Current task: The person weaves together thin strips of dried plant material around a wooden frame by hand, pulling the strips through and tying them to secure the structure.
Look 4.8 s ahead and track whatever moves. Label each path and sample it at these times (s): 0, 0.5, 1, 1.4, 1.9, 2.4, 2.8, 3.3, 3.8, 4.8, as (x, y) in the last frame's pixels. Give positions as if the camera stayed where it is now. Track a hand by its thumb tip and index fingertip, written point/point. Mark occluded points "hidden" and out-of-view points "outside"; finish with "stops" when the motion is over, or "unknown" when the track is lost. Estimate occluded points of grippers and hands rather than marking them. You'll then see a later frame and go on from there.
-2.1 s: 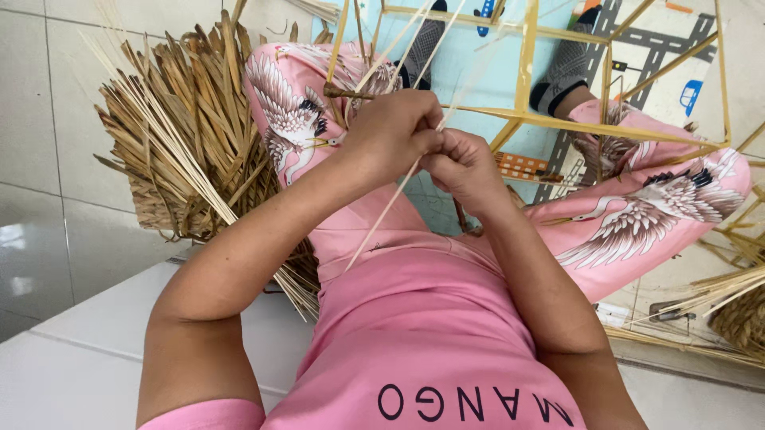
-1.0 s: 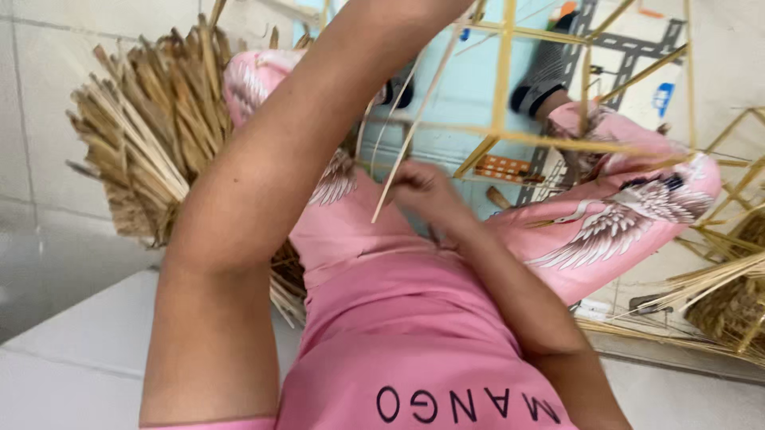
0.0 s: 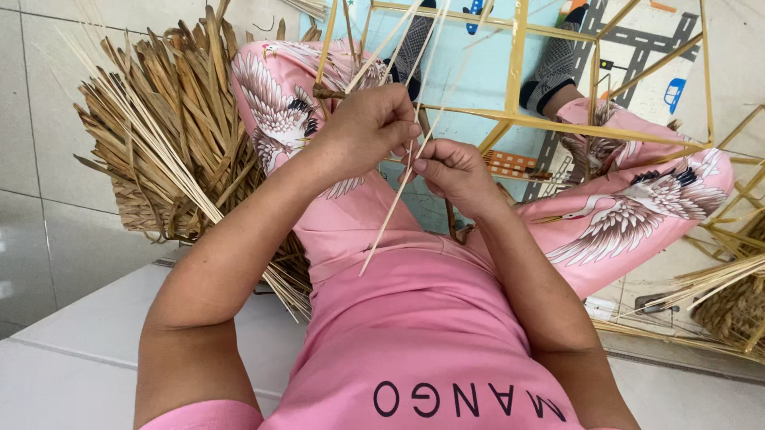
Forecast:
brown dried wrapping strip: (449, 213) (446, 215) (425, 170) (409, 132) (414, 213) (415, 210) (420, 212) (437, 194) (456, 175) (455, 177)
thin pale reed: (418, 155) (403, 180) (487, 44) (398, 120) (382, 169) (389, 166) (395, 163) (380, 85) (434, 68) (440, 49)
left hand: (421, 128)/(410, 127) (443, 122)/(433, 121) (492, 55)/(475, 54) outside/(403, 24) (324, 185)/(329, 180) (259, 244)/(247, 246) (359, 223)/(357, 203) (375, 52)/(372, 63) (432, 10)/(428, 15) (430, 76)/(422, 76)
right hand: (416, 162)/(408, 162) (410, 164)/(404, 170) (393, 176)/(384, 172) (381, 184)/(378, 185) (390, 155)/(385, 162) (394, 153)/(394, 164) (397, 159)/(396, 169) (439, 130)/(439, 110) (425, 108)/(421, 112) (429, 103)/(422, 106)

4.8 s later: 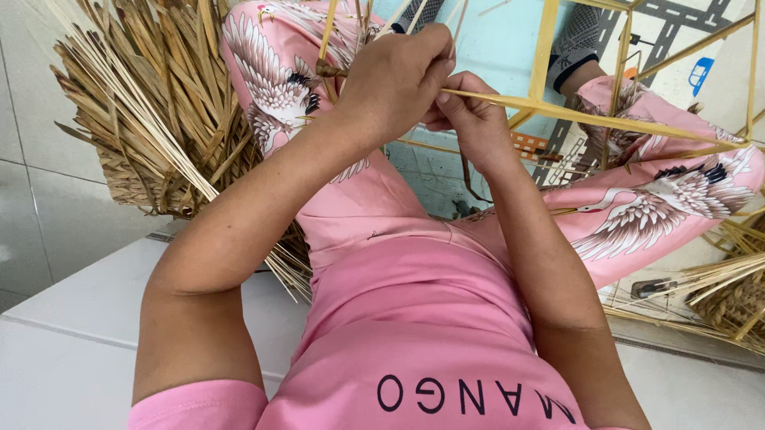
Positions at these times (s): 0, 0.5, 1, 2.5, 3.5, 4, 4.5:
yellow open box frame: (544, 50) (541, 56) (550, 62) (553, 52) (538, 49) (534, 36) (528, 23)
brown dried wrapping strip: (465, 170) (447, 112) (457, 87) (482, 114) (455, 166) (450, 181) (448, 179)
thin pale reed: (458, 30) (458, 40) hidden (456, 22) (449, 22) (433, 82) (433, 82)
left hand: (447, 60)/(438, 60) (440, 82)/(430, 78) (437, 108)/(447, 95) (440, 99)/(455, 90) (456, 110)/(454, 101) (172, 100)/(153, 88) (234, 202)/(223, 207)
right hand: (441, 89)/(433, 92) (453, 116)/(448, 134) (520, 74)/(461, 69) (506, 123)/(487, 139) (464, 131)/(466, 102) (468, 104)/(460, 114) (469, 108)/(457, 106)

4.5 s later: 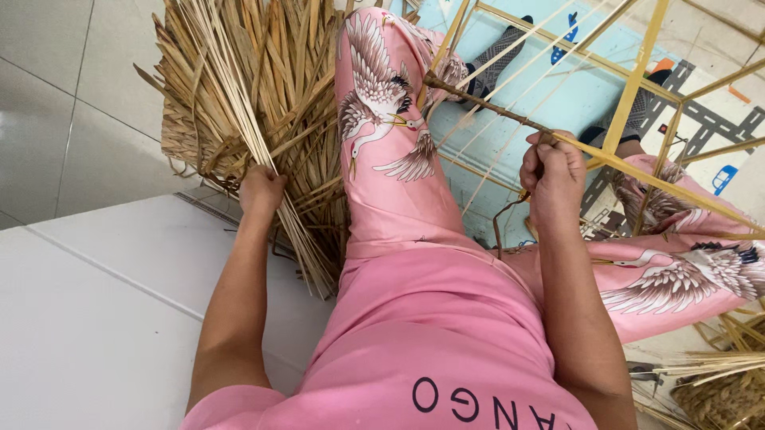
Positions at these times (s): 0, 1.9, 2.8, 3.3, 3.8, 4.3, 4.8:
yellow open box frame: (633, 86) (614, 112) (616, 116) (619, 118) (627, 119) stops
brown dried wrapping strip: (507, 207) (528, 155) (517, 222) (519, 226) (555, 169) (557, 165) (588, 126)
thin pale reed: hidden (576, 94) (577, 99) (587, 110) (587, 103) (596, 115) (595, 104)
left hand: (285, 179)/(272, 181) (629, 28)/(602, 56) (576, 113)/(563, 113) (539, 143)/(544, 133) (539, 151)/(545, 134) (538, 146)/(550, 136) (542, 149)/(557, 130)
right hand: (545, 148)/(534, 143) (529, 149)/(526, 148) (536, 145)/(525, 146) (534, 147)/(525, 146) (562, 174)/(556, 187) (563, 178)/(555, 183) (610, 154)/(577, 127)

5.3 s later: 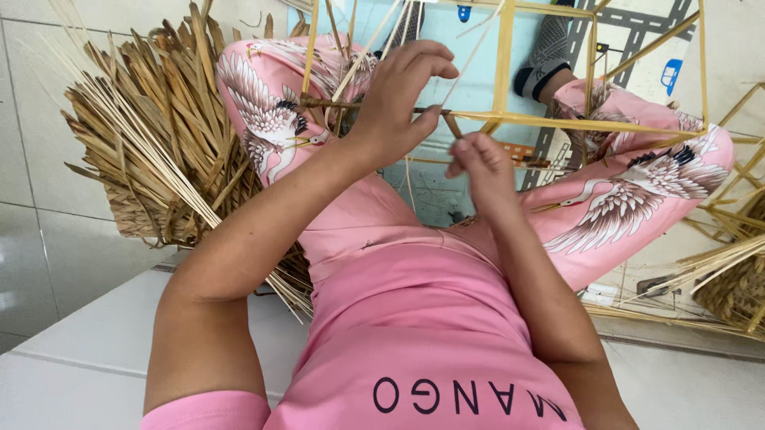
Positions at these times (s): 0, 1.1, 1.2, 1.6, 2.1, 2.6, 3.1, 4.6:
yellow open box frame: (503, 62) (500, 59) (499, 59) (501, 59) (493, 56) (496, 52) (487, 28) (490, 50)
brown dried wrapping strip: (455, 129) (528, 62) (522, 59) (488, 51) (460, 161) (459, 194) (453, 187) (450, 127)
thin pale reed: (469, 62) (466, 44) (466, 45) (460, 48) (458, 38) (436, 62) stops
left hand: (434, 110)/(447, 78) (449, 130)/(458, 111) (443, 123)/(460, 108) (444, 129)/(456, 111) (441, 109)/(469, 87) (156, 140)/(136, 117) (225, 232)/(219, 238) (360, 93)/(367, 93)
right hand: (459, 141)/(451, 152) (429, 166)/(441, 128) (425, 167)/(441, 125) (431, 165)/(440, 134) (450, 170)/(458, 150) (461, 129)/(451, 135) (459, 125)/(448, 120) (459, 141)/(454, 121)

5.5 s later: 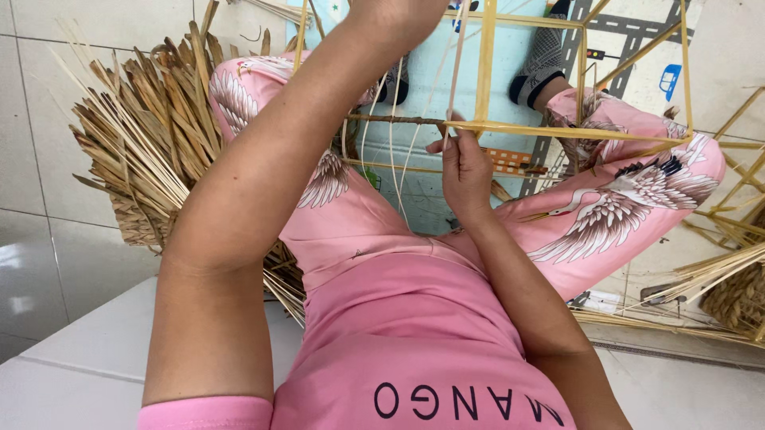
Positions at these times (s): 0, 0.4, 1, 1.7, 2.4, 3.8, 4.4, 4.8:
yellow open box frame: (485, 66) (489, 67) (487, 73) (490, 69) (492, 65) (488, 57) (489, 39) (485, 37)
brown dried wrapping strip: (446, 137) (444, 134) (451, 137) (462, 134) (458, 129) (470, 180) (481, 152) (480, 147)
thin pale reed: (458, 62) (473, 63) (466, 71) (482, 59) (485, 69) (482, 67) (458, 77) (458, 77)
right hand: (446, 139)/(448, 117) (448, 140)/(439, 133) (448, 138)/(442, 137) (471, 142)/(482, 152) (520, 120)/(483, 119) (477, 142)/(465, 146) (484, 129)/(483, 141) (482, 128)/(478, 139)

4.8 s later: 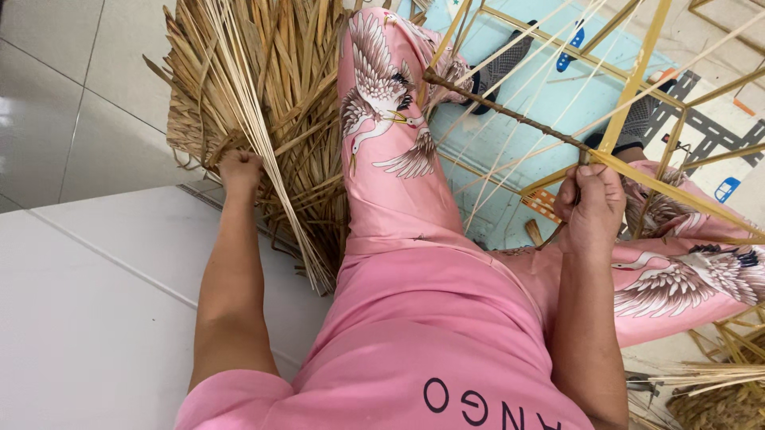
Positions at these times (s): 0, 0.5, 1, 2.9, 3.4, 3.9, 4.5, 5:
yellow open box frame: (631, 86) (631, 93) (627, 99) (601, 114) (606, 115) (611, 118) (608, 119) (623, 119)
brown dried wrapping strip: (576, 185) (576, 180) (569, 181) (549, 168) (554, 168) (559, 168) (555, 175) (548, 222)
thin pale reed: hidden (236, 108) (372, 186) hidden (605, 121) (607, 129) (618, 119) (612, 125)
left hand: (258, 158)/(256, 160) (228, 107)/(230, 104) (454, 195)/(460, 186) unknown
right hand: (585, 168)/(578, 177) (585, 168)/(576, 177) (562, 188)/(573, 169) (545, 177)/(536, 173) (546, 178)/(550, 164) (551, 179)/(557, 168) (552, 183)/(549, 179) (553, 184)/(547, 181)

